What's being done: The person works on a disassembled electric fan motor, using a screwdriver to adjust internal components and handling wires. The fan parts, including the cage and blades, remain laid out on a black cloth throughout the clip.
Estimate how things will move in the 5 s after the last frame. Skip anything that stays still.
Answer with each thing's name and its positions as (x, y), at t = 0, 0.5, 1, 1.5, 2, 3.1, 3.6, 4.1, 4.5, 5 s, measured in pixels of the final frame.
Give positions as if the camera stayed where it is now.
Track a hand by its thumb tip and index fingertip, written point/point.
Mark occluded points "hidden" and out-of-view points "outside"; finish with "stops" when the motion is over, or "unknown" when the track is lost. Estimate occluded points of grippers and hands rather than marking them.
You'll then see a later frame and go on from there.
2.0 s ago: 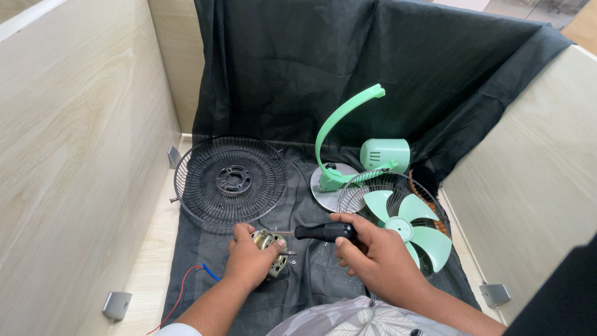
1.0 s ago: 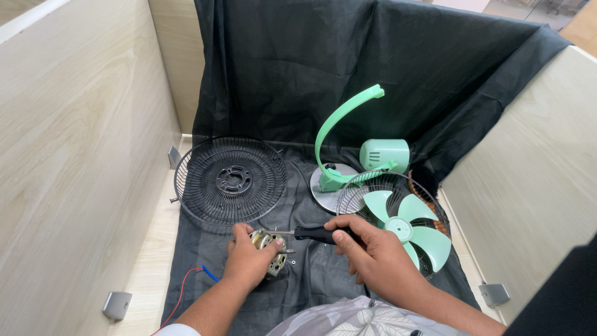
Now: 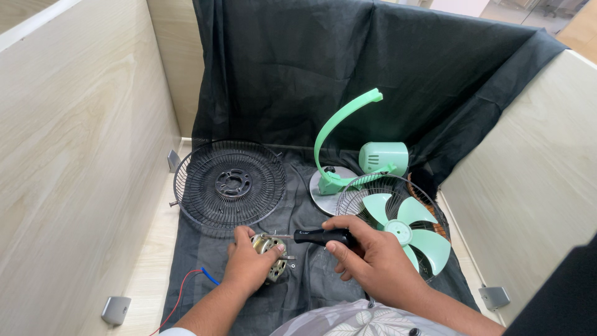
black-handled screwdriver: (311, 237) (306, 233) (302, 233) (302, 228) stops
right hand: (330, 248)/(326, 228) (331, 246)/(325, 220) (321, 249)/(318, 218) (330, 242)/(322, 203) (321, 230)/(319, 205) (321, 227)/(318, 201) (322, 231)/(319, 201) (327, 230)/(318, 201) (318, 236)/(314, 208) (321, 234)/(318, 209)

